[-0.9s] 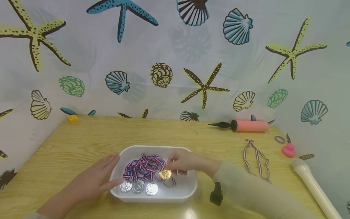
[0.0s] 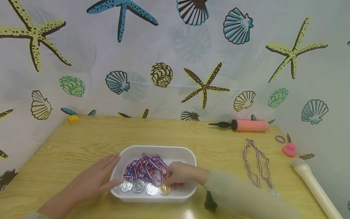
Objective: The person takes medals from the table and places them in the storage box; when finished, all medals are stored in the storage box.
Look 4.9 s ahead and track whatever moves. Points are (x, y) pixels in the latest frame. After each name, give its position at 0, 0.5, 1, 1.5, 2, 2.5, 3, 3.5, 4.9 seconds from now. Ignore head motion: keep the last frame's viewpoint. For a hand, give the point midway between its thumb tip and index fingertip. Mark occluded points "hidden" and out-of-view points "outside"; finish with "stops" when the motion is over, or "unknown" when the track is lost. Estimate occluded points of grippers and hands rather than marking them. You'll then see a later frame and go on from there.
gold medal with striped ribbon: (253, 180) (253, 180) (253, 180) (253, 180) (253, 180) (253, 180) (263, 193) (260, 194) (253, 190)
right hand: (160, 176) (160, 172) (178, 152) (223, 149) (243, 167) (244, 181) (243, 186) (242, 186) (233, 181)

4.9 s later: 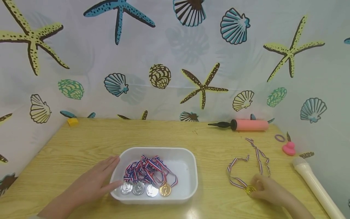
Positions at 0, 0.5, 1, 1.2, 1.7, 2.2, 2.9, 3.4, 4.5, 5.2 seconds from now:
gold medal with striped ribbon: (250, 190) (250, 189) (248, 155) (246, 136) (219, 109) (183, 129) (178, 162) (175, 183) (174, 190) (174, 190)
right hand: (233, 181) (236, 178) (237, 149) (234, 134) (211, 110) (178, 127) (172, 156) (169, 172) (172, 173) (181, 154)

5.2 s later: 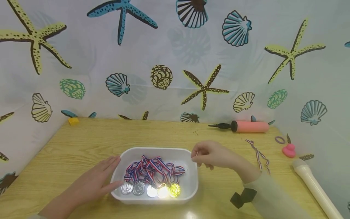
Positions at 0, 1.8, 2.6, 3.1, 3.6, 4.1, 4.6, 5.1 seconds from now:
silver medal with striped ribbon: (263, 161) (272, 195) (273, 196) (272, 190) (264, 154) (237, 118) (203, 112) (188, 126)
right hand: (182, 155) (258, 189) (257, 187) (257, 180) (251, 150) (227, 118) (197, 111) (183, 123)

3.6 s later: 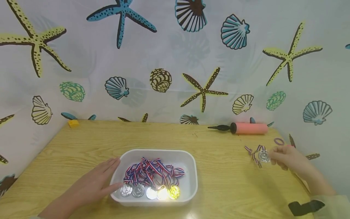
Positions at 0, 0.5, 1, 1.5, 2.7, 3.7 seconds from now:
silver medal with striped ribbon: (264, 156) (238, 121) (204, 116) (188, 129) (184, 179) (181, 183)
right hand: (251, 152) (228, 120) (198, 114) (184, 127) (177, 167) unknown

